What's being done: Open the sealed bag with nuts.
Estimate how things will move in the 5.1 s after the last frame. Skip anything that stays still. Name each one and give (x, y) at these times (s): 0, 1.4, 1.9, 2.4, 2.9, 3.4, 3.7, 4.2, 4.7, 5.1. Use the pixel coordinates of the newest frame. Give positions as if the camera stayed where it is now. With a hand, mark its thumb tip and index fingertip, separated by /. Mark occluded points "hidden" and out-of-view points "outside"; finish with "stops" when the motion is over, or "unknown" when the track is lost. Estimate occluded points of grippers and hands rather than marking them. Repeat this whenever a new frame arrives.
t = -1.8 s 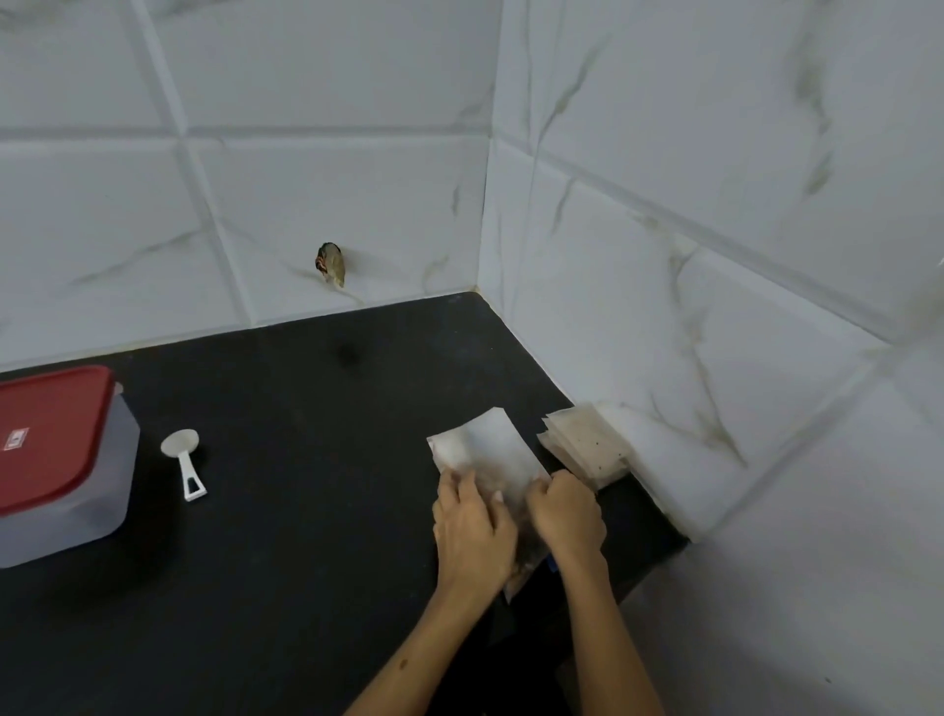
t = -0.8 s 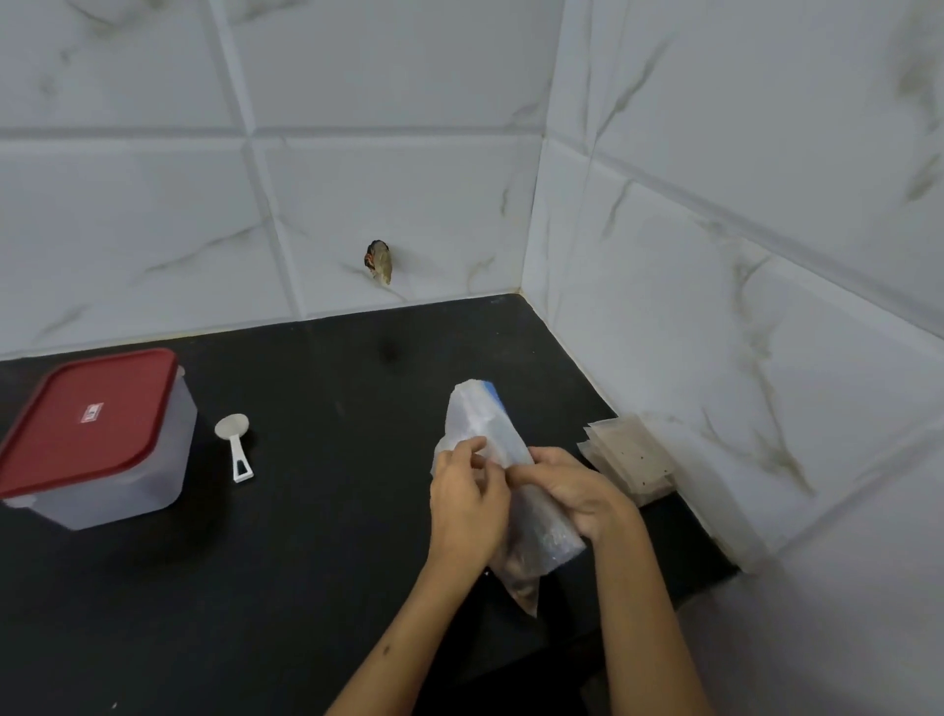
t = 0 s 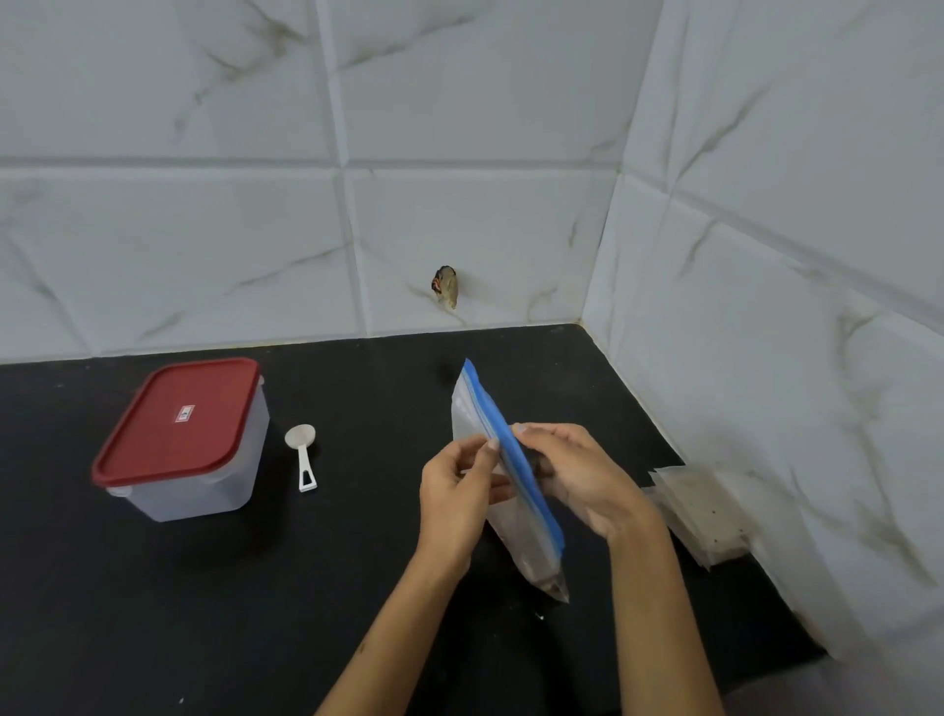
clear zip bag of nuts with blue seal: (510, 487) (496, 467) (493, 457) (493, 458) (494, 470) (495, 452) (500, 456) (489, 475) stops
left hand: (495, 441)/(499, 437) (474, 372)/(483, 390) (468, 361)/(468, 374) (478, 382)/(470, 361) (498, 431)/(480, 386) (487, 465)/(482, 449) (463, 444)/(465, 417) (475, 391)/(429, 376) (474, 367)/(478, 372) (476, 367)/(487, 381)
right hand: (511, 429)/(489, 435) (493, 367)/(478, 374) (509, 351)/(506, 361) (514, 366)/(516, 357) (505, 421)/(500, 410) (506, 467)/(511, 432) (532, 436)/(544, 390) (523, 403)/(554, 364) (502, 361)/(497, 366) (495, 362)/(491, 378)

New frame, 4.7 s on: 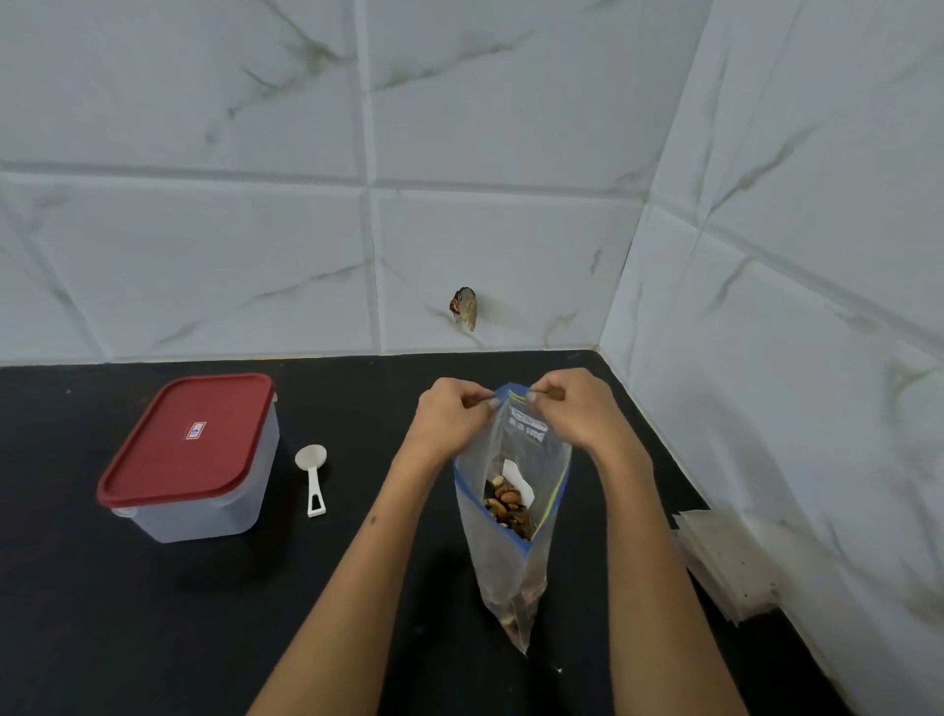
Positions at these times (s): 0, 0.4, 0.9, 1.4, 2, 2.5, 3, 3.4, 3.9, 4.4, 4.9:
clear zip bag of nuts with blue seal: (510, 509) (513, 507) (507, 505) (497, 515) (501, 504) (498, 501) (484, 491) (484, 489) (487, 490) (489, 496) (495, 516)
left hand: (498, 398)/(501, 402) (500, 398)/(512, 414) (492, 410)/(488, 425) (451, 467)/(451, 491) (460, 478)/(473, 477) (464, 473)/(488, 474) (492, 507)/(470, 500) (485, 488)/(486, 484) (494, 499)/(494, 495) (487, 510)/(490, 493) (456, 565)/(488, 539)
right hand: (527, 393)/(522, 398) (519, 394)/(516, 410) (529, 397)/(541, 401) (512, 436)/(543, 478) (541, 476)/(526, 469) (529, 479)/(511, 459) (486, 475)/(510, 525) (491, 498)/(485, 509) (507, 499)/(505, 492) (523, 516)/(515, 492) (553, 528)/(521, 508)

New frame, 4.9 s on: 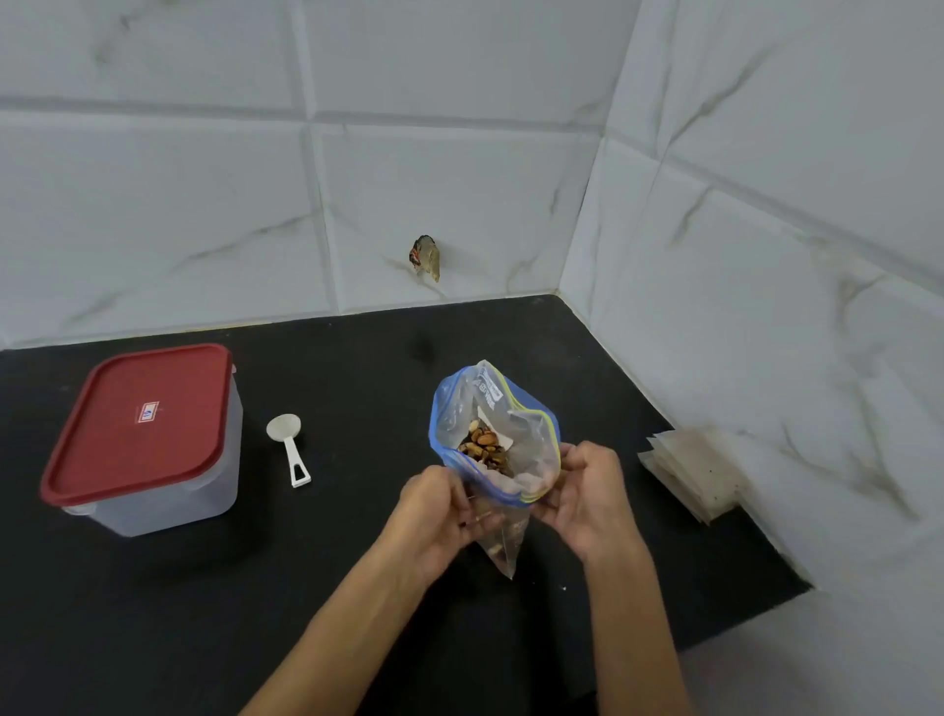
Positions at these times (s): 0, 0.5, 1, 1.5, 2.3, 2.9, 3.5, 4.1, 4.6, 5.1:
left hand: (465, 509)/(492, 480) (436, 422)/(425, 442) (436, 429)/(455, 422) (448, 371)/(468, 388) (459, 372)/(434, 348) (462, 416)/(455, 394) (464, 374)/(439, 356) (462, 385)/(468, 388) (449, 362)/(428, 380) (458, 432)/(448, 448)
right hand: (553, 461)/(519, 448) (520, 383)/(523, 421) (516, 398)/(503, 397) (513, 377)/(489, 388) (535, 372)/(535, 382) (506, 422)/(548, 380) (494, 371)/(509, 341) (502, 374)/(490, 387) (523, 347)/(535, 382) (514, 420)/(519, 426)

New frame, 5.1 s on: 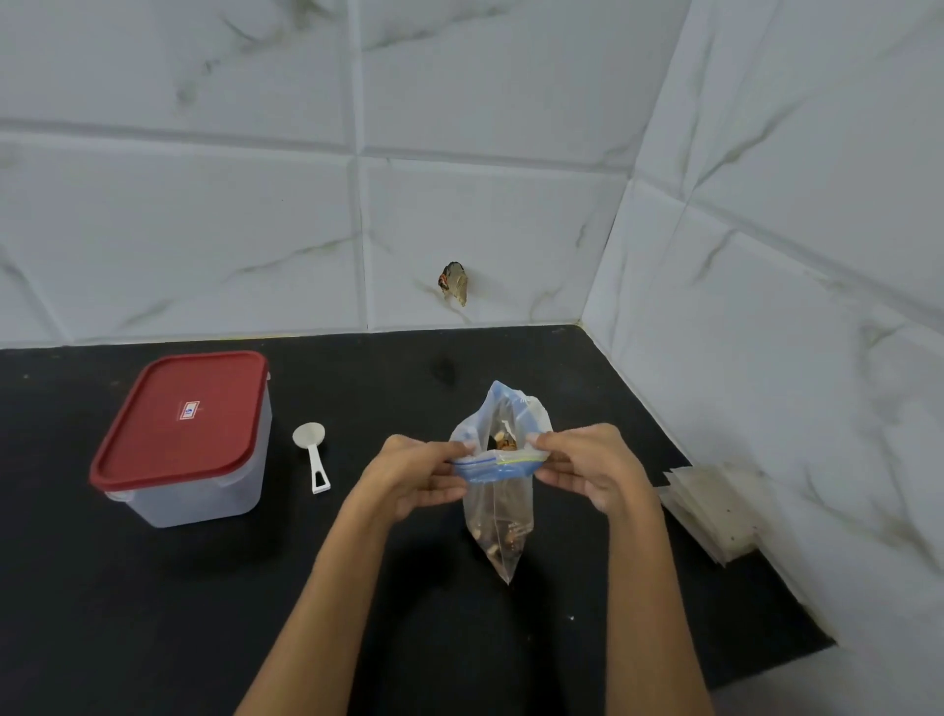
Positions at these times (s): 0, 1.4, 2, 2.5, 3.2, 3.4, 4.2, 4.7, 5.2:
clear zip bag of nuts with blue seal: (501, 475) (495, 492) (494, 497) (490, 500) (492, 504) (490, 506) (491, 493) (499, 508) (490, 505)
left hand: (475, 450)/(464, 465) (449, 484)/(473, 475) (447, 459)/(450, 448) (486, 414)/(470, 402) (470, 437)/(477, 443) (470, 416)/(463, 447) (455, 507)/(464, 508) (451, 529)/(474, 512) (446, 475)/(428, 494)
right hand: (530, 442)/(534, 448) (530, 456)/(515, 462) (542, 442)/(538, 447) (494, 415)/(501, 415) (496, 417)/(490, 438) (510, 408)/(532, 433) (522, 500)/(514, 492) (538, 536)/(515, 512) (535, 469)/(542, 491)

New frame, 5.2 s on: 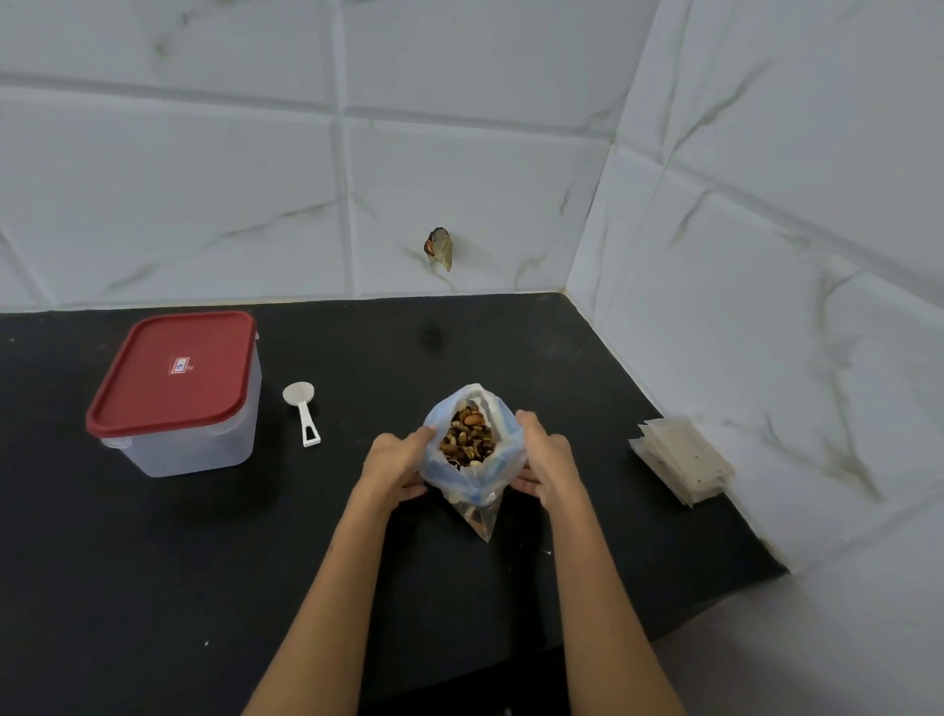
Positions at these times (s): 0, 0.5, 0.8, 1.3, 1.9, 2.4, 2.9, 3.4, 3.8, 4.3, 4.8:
clear zip bag of nuts with blue seal: (474, 455) (475, 456) (476, 460) (480, 463) (474, 464) (474, 448) (478, 453) (479, 455) (522, 437) (519, 435) (521, 427)
left hand: (431, 426)/(415, 447) (434, 444)/(463, 444) (424, 413)/(422, 439) (453, 397)/(455, 411) (452, 393)/(405, 427) (463, 473)/(461, 479) (453, 448)/(446, 479) (456, 465)/(453, 430) (512, 447)/(489, 412) (488, 426)/(498, 397) (518, 449)/(494, 420)
right hand: (516, 419)/(523, 442) (513, 441)/(492, 438) (516, 420)/(514, 435) (497, 399)/(489, 412) (497, 388)/(531, 410) (491, 476)/(486, 472) (513, 477)/(502, 477) (506, 444)/(505, 428) (559, 423)/(557, 395) (543, 407)/(533, 376) (532, 452)/(545, 426)

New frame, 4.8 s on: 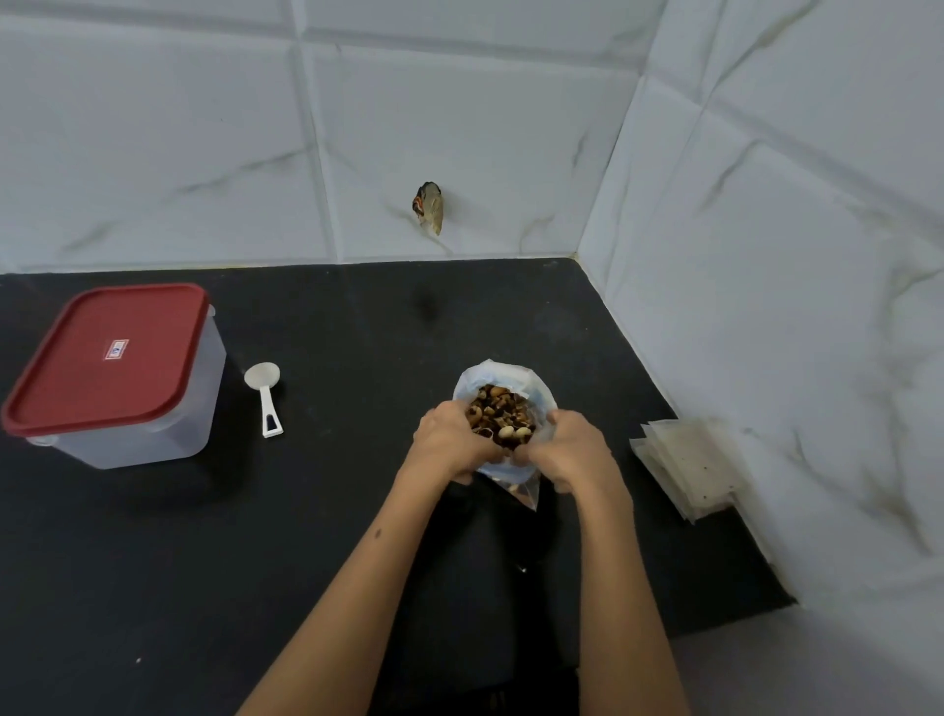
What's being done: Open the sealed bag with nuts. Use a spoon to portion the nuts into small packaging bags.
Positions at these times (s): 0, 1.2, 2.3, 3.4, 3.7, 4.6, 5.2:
white plastic measuring spoon: (265, 394) (265, 394) (412, 454) stops
small translucent packaging bag: (693, 462) (693, 462) (693, 462) (696, 464) (693, 455) (683, 416) (398, 356)
left hand: (497, 453)/(475, 415) (206, 411)/(231, 426) (377, 446)/(393, 465) (691, 428)/(707, 461) (714, 434)/(723, 475) (684, 405)/(700, 454) (428, 372)/(359, 331)
right hand: (513, 457)/(533, 424) (278, 411)/(278, 405) (422, 479)/(421, 463) (759, 477)/(759, 462) (734, 476)/(741, 483) (742, 436)/(773, 427) (427, 383)/(437, 363)

